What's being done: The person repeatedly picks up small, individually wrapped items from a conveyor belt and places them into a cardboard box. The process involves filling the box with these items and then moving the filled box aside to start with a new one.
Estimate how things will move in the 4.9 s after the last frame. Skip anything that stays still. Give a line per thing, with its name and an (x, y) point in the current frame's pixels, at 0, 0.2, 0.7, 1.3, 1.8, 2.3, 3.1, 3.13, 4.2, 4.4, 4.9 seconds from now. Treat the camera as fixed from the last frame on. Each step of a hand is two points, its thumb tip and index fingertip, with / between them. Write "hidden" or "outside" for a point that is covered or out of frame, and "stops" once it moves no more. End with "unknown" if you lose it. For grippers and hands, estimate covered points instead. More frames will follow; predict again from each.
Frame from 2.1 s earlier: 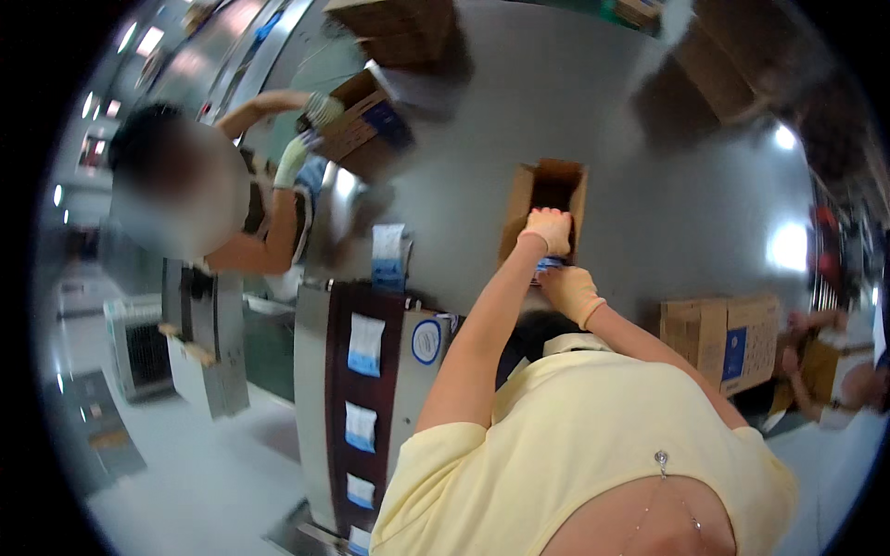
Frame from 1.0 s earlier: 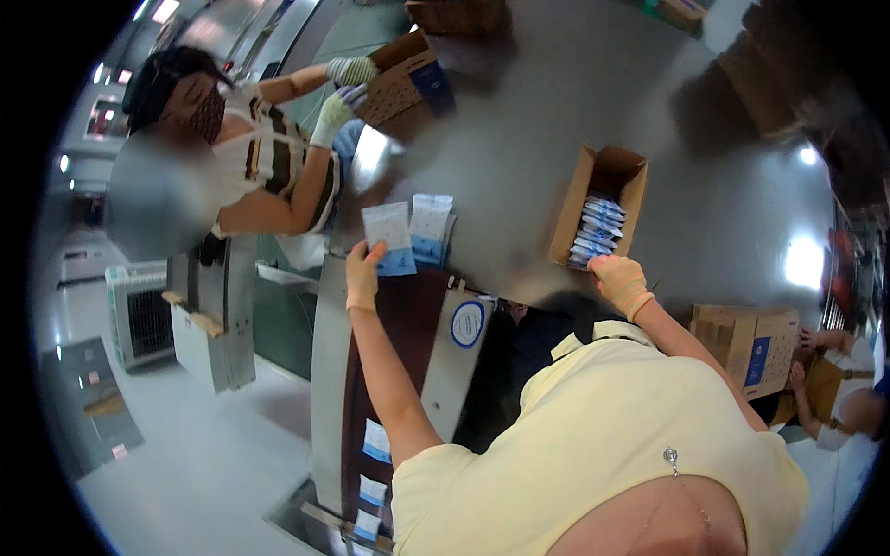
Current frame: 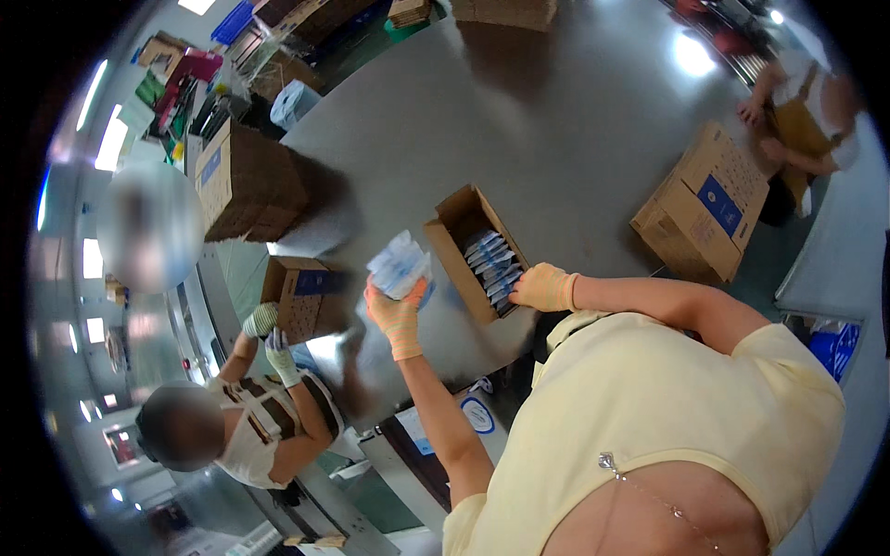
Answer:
brown cardboard box with blue label: (477, 254) (477, 254) (482, 246) (640, 100) (769, 122) (769, 122) (769, 122) (769, 122) (769, 122) (769, 122) hidden
brown cardboard box with blue label: (706, 199) (706, 199) (706, 199) (706, 199) (706, 198) (706, 176) (507, 246) (505, 247) (483, 256) (482, 258) (493, 255)
bunch of white and blue packets: (399, 265) (429, 226) (459, 230) (651, 86) hidden hidden hidden hidden hidden hidden hidden
left hand: (421, 277)/(392, 263) (450, 232)/(425, 209) (479, 240)/(459, 224) (534, 226)/(523, 208) (671, 206)/(662, 177) (660, 170)/(660, 174) (464, 269)/(454, 270) (464, 268)/(454, 273) (448, 265)/(454, 263) (459, 266)/(457, 272) (462, 269)/(478, 274)
right hand: (530, 299)/(520, 298) (526, 299)/(520, 297) (513, 309)/(519, 306) (648, 135)/(649, 133) (706, 250)/(724, 259) (709, 241)/(734, 242) (551, 291)/(533, 275) (545, 288)/(527, 273) (527, 304)/(525, 301) (528, 309)/(527, 306) (547, 299)/(543, 299)

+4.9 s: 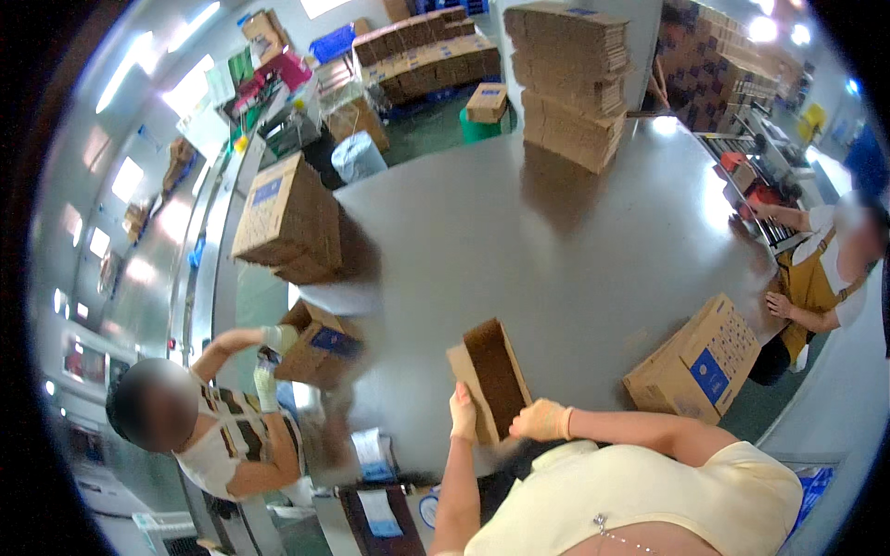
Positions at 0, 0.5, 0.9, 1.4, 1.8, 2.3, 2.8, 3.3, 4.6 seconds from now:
brown cardboard box with blue label: (491, 379) (509, 363) (512, 351) (503, 348) (500, 351) (503, 353) (502, 354) (504, 352) (514, 370)
bunch of white and blue packets: hidden hidden hidden hidden hidden (375, 462) (375, 462) (375, 462) (423, 424)
left hand: (459, 381)/(471, 390) (498, 384)/(479, 361) (496, 393)/(476, 381) (462, 496)/(443, 495) (461, 492)/(442, 493) (460, 493)/(442, 493) (462, 493)/(443, 491) outside (427, 441)/(411, 422)
right hand: (527, 432)/(524, 431) (530, 423)/(531, 421) (540, 407)/(538, 399) (529, 404)/(529, 396) (526, 400)/(523, 394) (530, 410)/(526, 404) (529, 407)/(523, 400) (530, 405)/(524, 398) (539, 422)/(532, 422)

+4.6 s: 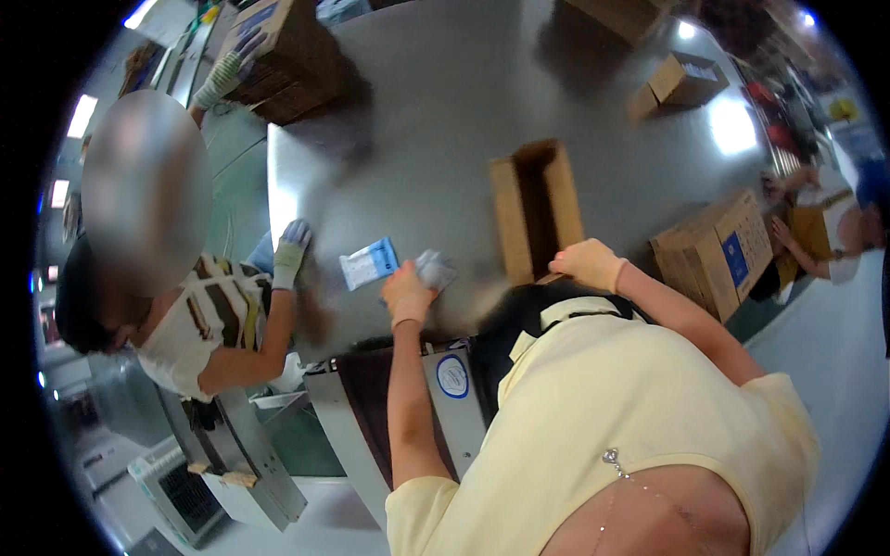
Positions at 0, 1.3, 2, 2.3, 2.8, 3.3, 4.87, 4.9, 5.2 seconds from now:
brown cardboard box with blue label: (537, 213) (492, 210) (492, 222) (512, 214) (518, 217) (513, 218) (496, 205) (497, 207) (509, 221)
bunch of white and blue packets: (432, 271) (535, 230) (528, 271) (530, 258) stops
bunch of white and blue packets: hidden (380, 310) (380, 310) (380, 310) (377, 366) (444, 265) (505, 187) (509, 194) (509, 194)
left hand: (432, 292)/(414, 271) (530, 247)/(503, 229) (521, 238)/(514, 240) (511, 263)/(510, 244) (372, 368)/(364, 370) (437, 288)/(425, 272) (513, 237)/(508, 217) (520, 239)/(514, 212) (400, 380)/(377, 373)
right hand: (569, 271)/(560, 271) (539, 291)/(532, 289) (536, 289)/(531, 284) (546, 277)/(537, 275) (555, 274)/(544, 270) (550, 275)/(545, 273) (543, 276)/(538, 272) (544, 275)/(540, 271) (559, 287)/(546, 273)

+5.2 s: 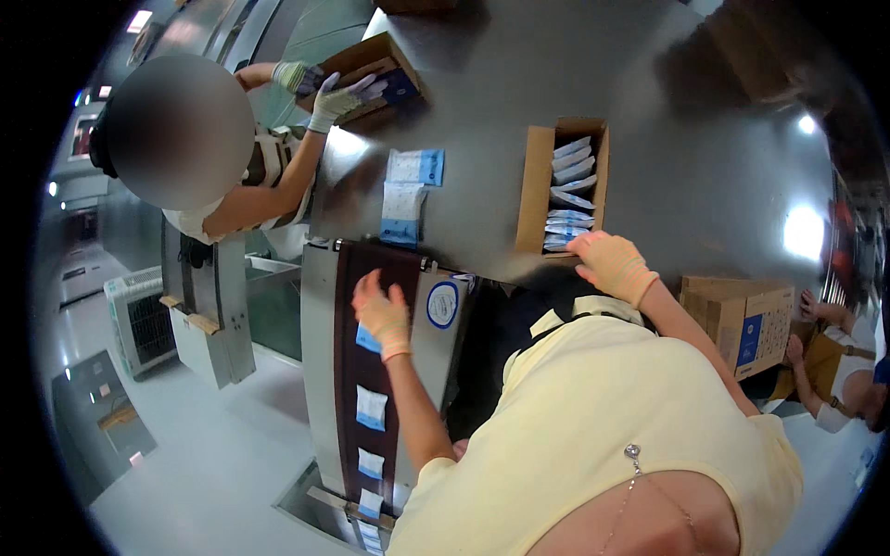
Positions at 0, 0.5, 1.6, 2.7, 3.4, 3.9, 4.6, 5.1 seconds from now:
brown cardboard box with blue label: (563, 188) (568, 194) (568, 194) (568, 194) (748, 215) (828, 271) hidden hidden
brown cardboard box with blue label: (741, 325) (741, 325) (741, 325) (741, 325) (741, 325) (743, 320) (709, 301) (710, 415)
bunch of white and blue packets: (566, 231) (566, 231) (566, 231) (566, 231) (736, 211) hidden hidden hidden
bunch of white and blue packets: (573, 170) (571, 178) (566, 207) (570, 211) (751, 223) hidden hidden hidden
bunch of white and blue packets: (403, 208) (399, 219) (512, 171) (581, 172) (766, 233) hidden hidden hidden
left hand: (395, 287)/(377, 272) (395, 222)/(377, 212) (508, 198)/(494, 157) (520, 199)/(485, 158) (676, 183)/(677, 155) (716, 299)/(727, 277) (658, 305)/(650, 293) (659, 427)/(633, 414)
right hand: (581, 269)/(574, 251) (575, 171)/(567, 146) (569, 200)/(575, 190) (568, 237)/(579, 211) (730, 220)/(721, 209) (714, 359)/(717, 377) (699, 373)/(738, 375) (718, 517)/(741, 495)

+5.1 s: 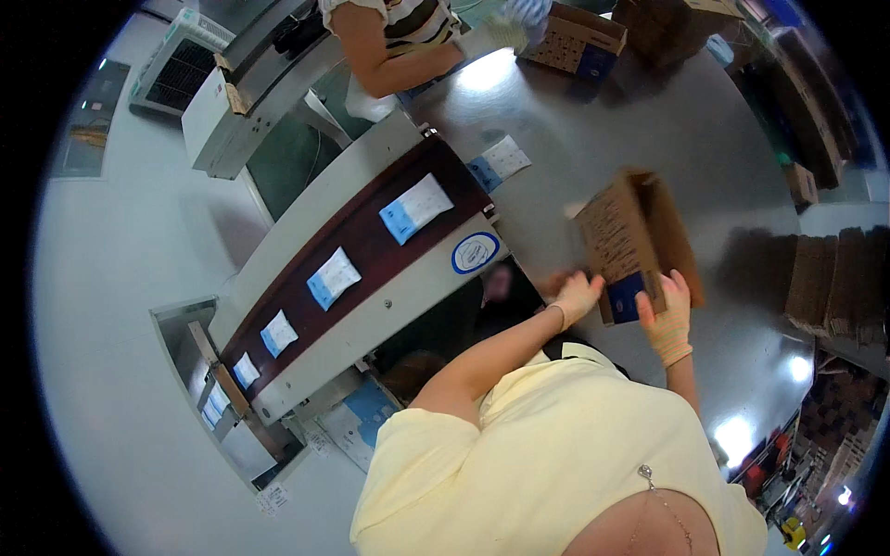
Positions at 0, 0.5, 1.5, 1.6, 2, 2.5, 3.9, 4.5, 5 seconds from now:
brown cardboard box with blue label: (636, 247) (592, 345) (560, 373) (550, 372) (529, 394) (486, 441) (349, 541) (304, 518) (274, 515)
left hand: (599, 279)/(581, 278) (563, 340)/(557, 327) (525, 358)/(537, 353) (512, 357)/(522, 348) (511, 390)/(501, 371) (458, 429)/(440, 409) (271, 472)/(259, 470) (253, 467)/(243, 464) (240, 472)/(232, 468)
right hand: (638, 297)/(653, 278) (583, 413)/(587, 382) (545, 440)/(550, 430) (520, 444)/(522, 436) (489, 452)/(486, 442) (453, 491)/(449, 483) (331, 554)/(334, 552) (295, 530)/(297, 528) (271, 526)/(272, 524)

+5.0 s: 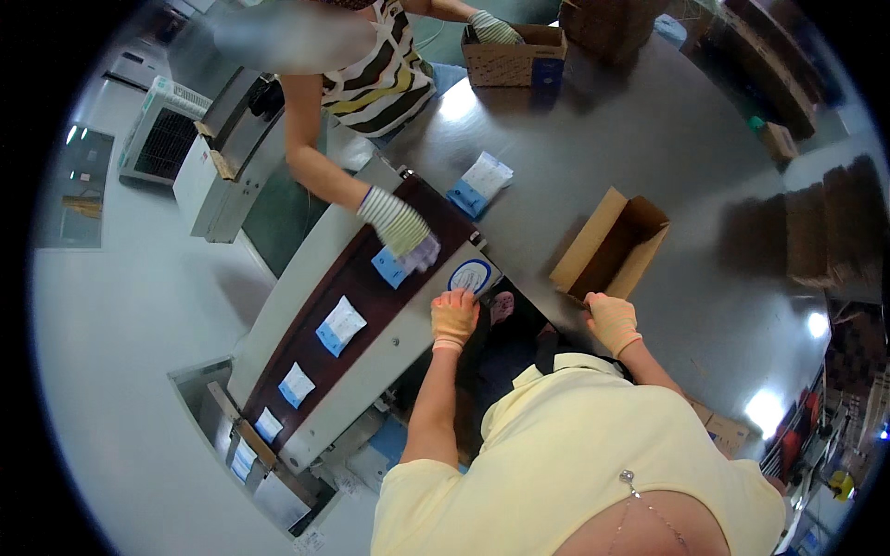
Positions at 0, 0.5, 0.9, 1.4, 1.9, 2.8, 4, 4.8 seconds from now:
brown cardboard box with blue label: (612, 249) (561, 306) (498, 355) (441, 408) (395, 466) (353, 490) (351, 522) (361, 512)
bunch of white and blue packets: hidden hidden (416, 246) (416, 246) (416, 246) (245, 445) (325, 473) (362, 522)
left hand: (476, 307)/(469, 294) (431, 354)/(423, 344) (394, 386)/(386, 377) (360, 422)/(353, 414) (326, 456)/(317, 452) (241, 447)/(235, 438) (316, 470)/(320, 468) (355, 527)/(359, 514)
right hand: (588, 314)/(592, 307) (536, 370)/(542, 363) (484, 409)/(488, 399) (435, 454)/(437, 443) (388, 501)/(393, 496) (346, 516)/(350, 513) (346, 546)/(348, 540) (343, 541)/(343, 533)

